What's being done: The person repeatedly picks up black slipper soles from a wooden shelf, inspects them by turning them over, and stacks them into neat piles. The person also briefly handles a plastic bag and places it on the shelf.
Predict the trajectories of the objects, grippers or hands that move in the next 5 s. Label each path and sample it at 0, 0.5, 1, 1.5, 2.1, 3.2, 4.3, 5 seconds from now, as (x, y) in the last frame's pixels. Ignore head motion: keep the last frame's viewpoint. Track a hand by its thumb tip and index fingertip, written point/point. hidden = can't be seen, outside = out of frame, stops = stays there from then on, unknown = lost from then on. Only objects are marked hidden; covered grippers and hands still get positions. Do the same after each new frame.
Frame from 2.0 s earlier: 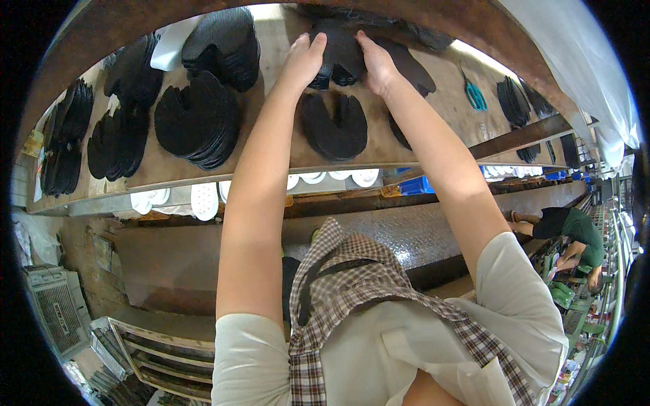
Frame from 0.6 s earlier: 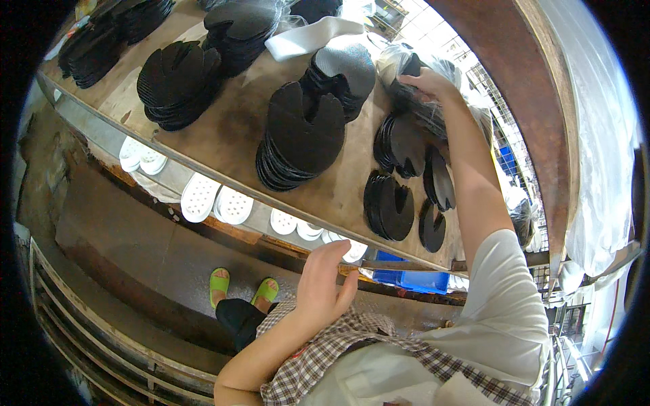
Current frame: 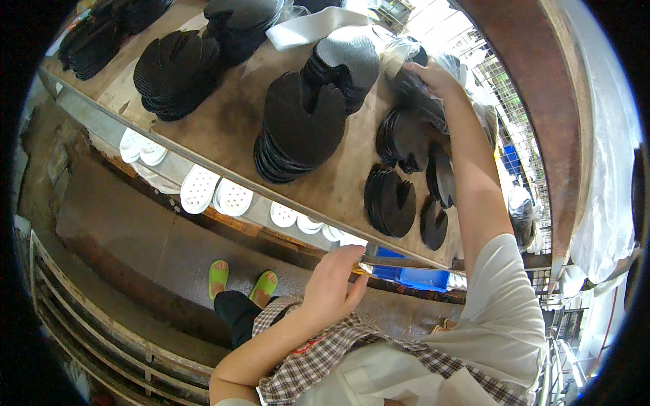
bunch of black sole pieces: hidden hidden (449, 51) (480, 57) (434, 159) (368, 260) (313, 271) (325, 267)
black U-shaped heel piece: hidden hidden hidden hidden hidden hidden (441, 200) (420, 203)
black textured forefoot sole piece: hidden hidden hidden hidden hidden (406, 226) (334, 254) (350, 248)
left hand: (364, 278)/(359, 248) (364, 276)/(359, 247) (356, 281)/(351, 254) (350, 281)/(346, 252) (368, 167)/(410, 177) (339, 235)/(371, 200) (277, 261)/(311, 243) (296, 266)/(328, 237)
right hand: (404, 66)/(425, 61) (403, 60)/(430, 56) (441, 44)/(450, 42) (499, 59)/(499, 67) (444, 194)/(463, 174) (361, 293)/(389, 250) (433, 235)/(439, 224) (405, 239)/(421, 213)

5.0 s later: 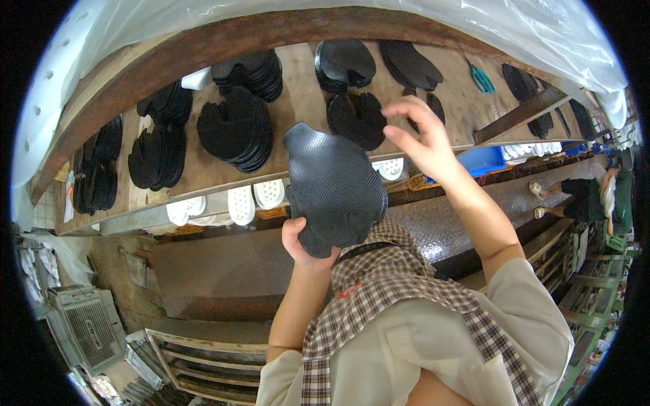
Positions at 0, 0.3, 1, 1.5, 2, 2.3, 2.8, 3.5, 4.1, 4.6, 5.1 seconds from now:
bunch of black sole pieces: (327, 208) (329, 204) (327, 189) (319, 173) (323, 163) (327, 159) (276, 129) (310, 139) (313, 147) (349, 166) (350, 122)
black textured forefoot sole piece: (335, 183) (343, 166) (344, 53) (349, 68) hidden hidden hidden (335, 64) stops
black textured forefoot sole piece: hidden hidden (332, 205) (322, 190) (321, 183) (330, 176) (296, 130) (400, 77) (420, 72) (407, 70) (407, 70)
left hand: (299, 220)/(319, 183) (316, 208)/(329, 165) (302, 217)/(310, 170) (288, 195)/(306, 150) (284, 167)/(315, 136) (289, 157)/(316, 127) (241, 128)/(253, 94) (280, 128)/(282, 103) (285, 132)/(299, 123) (335, 156)/(328, 135) (335, 116)/(310, 96)
right hand: (377, 148)/(379, 117) (369, 178)/(369, 133) (361, 49)/(364, 46) (363, 56)/(368, 52) (370, 185)/(331, 143) (389, 168)/(358, 132) (355, 163)/(340, 120) (391, 35)/(388, 33) (350, 51)/(355, 29) (365, 153)/(360, 143) (368, 103)/(371, 97)

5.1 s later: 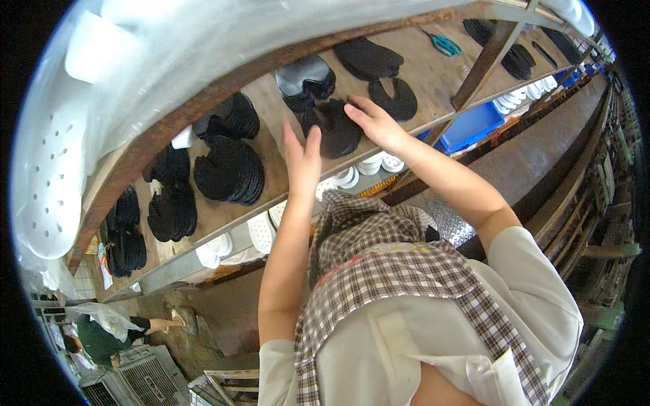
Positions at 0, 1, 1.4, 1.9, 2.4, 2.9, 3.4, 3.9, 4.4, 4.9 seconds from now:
bunch of black sole pieces: hidden hidden hidden hidden hidden hidden (325, 122) (313, 168) (316, 176) (299, 164)
clear plastic bag of soles: hidden (287, 31) (289, 27) (290, 24) (325, 30) hidden hidden hidden hidden hidden
left hand: (317, 128)/(291, 117) (331, 195)/(303, 183) (336, 187)/(312, 176) (332, 176)/(306, 163) (323, 191)/(297, 176) (322, 182)/(300, 161) (300, 150)/(292, 124) (261, 163)/(319, 134) (298, 190)/(315, 145) (291, 180)/(303, 148)
right hand: (343, 106)/(348, 99) (285, 11)/(289, 3) (294, 14)/(294, 5) (282, 24)/(291, 14) outside outside (335, 111)/(334, 88) (354, 173)/(331, 175) (363, 168)/(318, 153) (340, 152)/(339, 118)

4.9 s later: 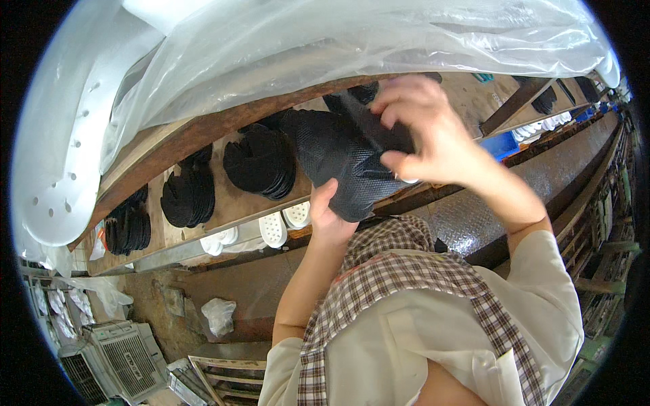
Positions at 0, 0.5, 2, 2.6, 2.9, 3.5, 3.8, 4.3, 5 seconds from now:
bunch of black sole pieces: (343, 165) (327, 150) (334, 190) (337, 193) (326, 202) (326, 187) (334, 193) (334, 193) (334, 177)
black U-shaped heel piece: hidden hidden hidden hidden hidden (340, 181) (354, 181) (371, 129) (368, 127)
black textured forefoot sole piece: hidden hidden hidden hidden hidden hidden hidden (335, 186) (339, 166)
left hand: (330, 180)/(342, 149) (308, 179)/(352, 146) (311, 211)/(329, 179) (312, 215)/(331, 183) (295, 223)/(313, 189) (326, 201)/(333, 174) (317, 207)/(339, 182) (320, 206)/(319, 181) (295, 179)/(327, 151)
right hand: (391, 160)/(394, 126) (351, 192)/(372, 158) (370, 85)/(343, 70) (363, 77)/(355, 47) (396, 156)/(368, 129) (366, 216)/(353, 177) (382, 203)/(363, 168) (400, 153)/(382, 130) (385, 185)/(376, 128)

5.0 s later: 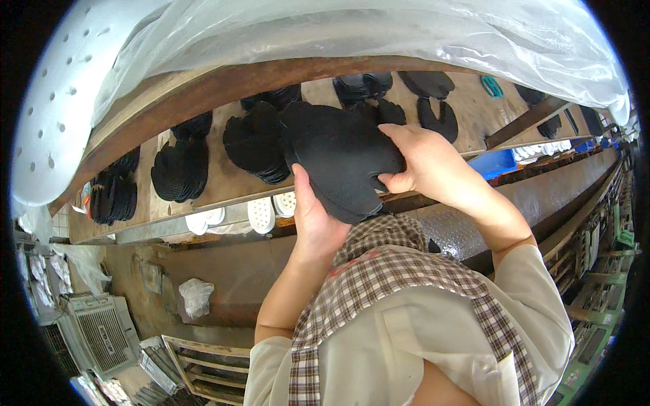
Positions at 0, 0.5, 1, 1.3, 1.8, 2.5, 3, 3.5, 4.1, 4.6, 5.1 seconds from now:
bunch of black sole pieces: (335, 167) (338, 171) (334, 178) (337, 173) (337, 169) (331, 185) (329, 179) (329, 190) (357, 175) (404, 192) (379, 127)
black textured forefoot sole piece: (343, 157) (367, 103) (361, 64) (358, 71) (359, 80) (359, 80) hidden hidden hidden hidden hidden
black U-shaped heel piece: hidden hidden (341, 175) (348, 171) (350, 169) (377, 126) (379, 125) (380, 125) (380, 125) (380, 125) hidden
black textured forefoot sole piece: hidden hidden hidden hidden hidden (336, 176) (376, 110) (362, 71) stops
left hand: (296, 164)/(332, 141) (310, 170)/(333, 149) (301, 182)/(325, 161) (301, 179)/(333, 160) (307, 173)/(348, 149) (298, 183)/(318, 162) (294, 170)/(315, 153) (296, 183)/(319, 171) (330, 183)/(353, 155) (418, 213)/(407, 187) (359, 133)/(336, 128)
right hand: (385, 183)/(384, 124) (412, 90)/(404, 87) (386, 53)/(383, 61) (378, 51)/(379, 42) (371, 207)/(356, 166) (399, 148)/(385, 109) (413, 103)/(411, 111) (381, 62)/(385, 70) (390, 158)/(376, 129) (417, 155)/(409, 147) (398, 111)/(405, 101)

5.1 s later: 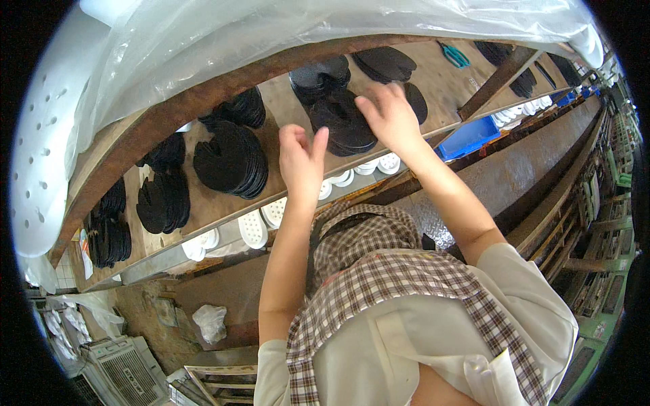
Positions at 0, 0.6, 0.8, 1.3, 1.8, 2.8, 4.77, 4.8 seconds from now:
clear plastic bag of soles: hidden (365, 31) (365, 31) (289, 23) (305, 6) (308, 4) (311, 11) (311, 11)
left hand: (326, 131)/(303, 130) (333, 113)/(305, 100) (346, 113)/(315, 103) (355, 165)/(322, 147) (350, 182)/(321, 171) (349, 183)/(323, 170) (358, 187)/(333, 166) (358, 188)/(333, 168)
right hand: (360, 100)/(367, 89) (388, 92)/(366, 84) (378, 98)/(362, 88) outside outside outside outside outside

